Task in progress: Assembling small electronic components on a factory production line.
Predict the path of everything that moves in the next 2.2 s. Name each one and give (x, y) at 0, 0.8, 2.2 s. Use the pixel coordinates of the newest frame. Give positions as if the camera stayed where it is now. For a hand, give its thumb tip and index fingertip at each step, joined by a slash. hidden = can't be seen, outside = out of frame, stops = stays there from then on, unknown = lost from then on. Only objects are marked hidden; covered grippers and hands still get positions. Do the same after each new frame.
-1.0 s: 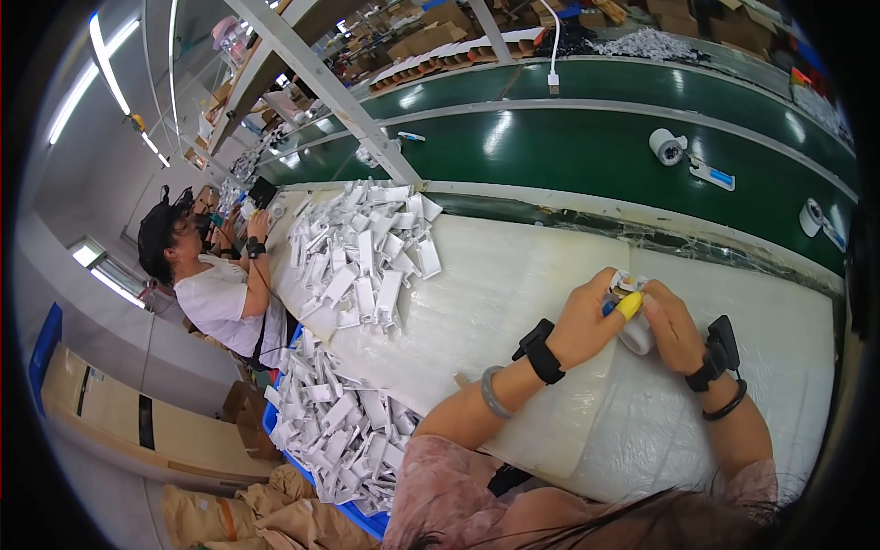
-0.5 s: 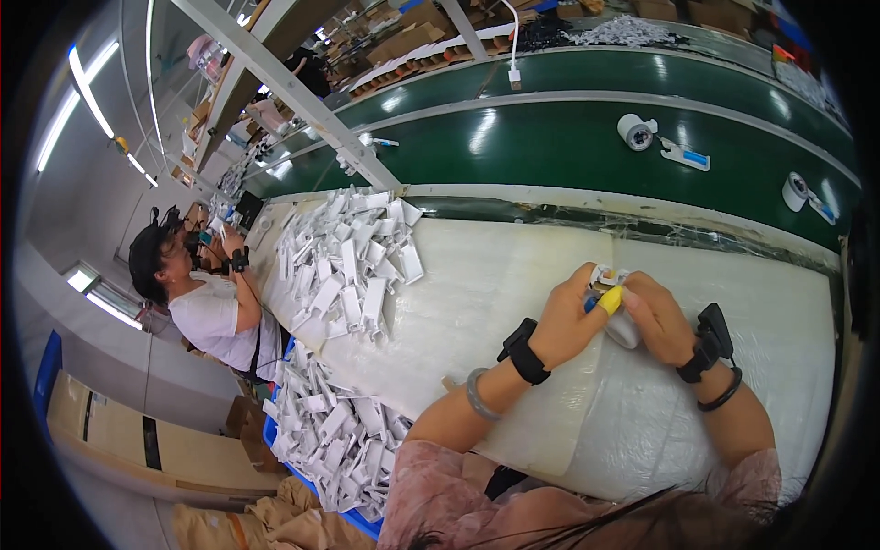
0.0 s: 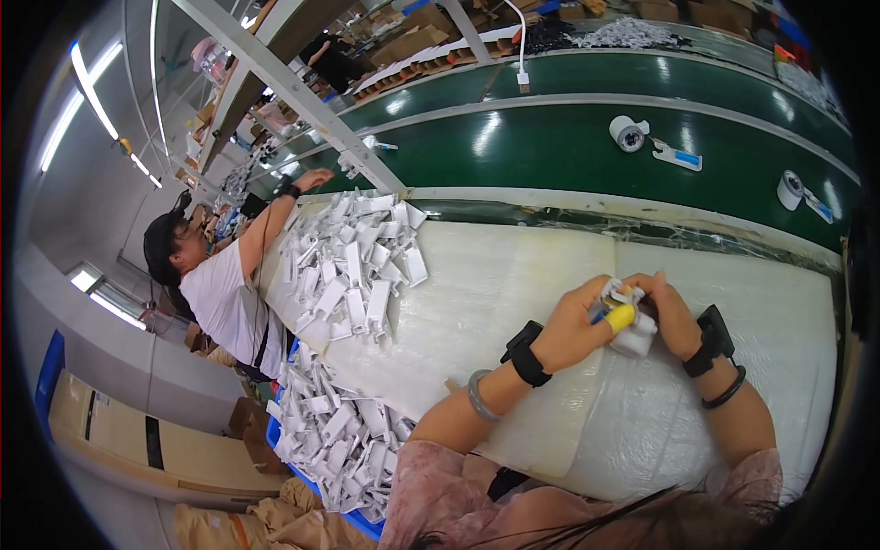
white plastic device with blue battery: (626, 316) (637, 402) (640, 397)
left hand: (622, 316)/(624, 299) (633, 421)/(654, 396) (637, 412)/(657, 389)
right hand: (632, 290)/(619, 299) (611, 369)/(622, 351) (609, 347)/(610, 336)

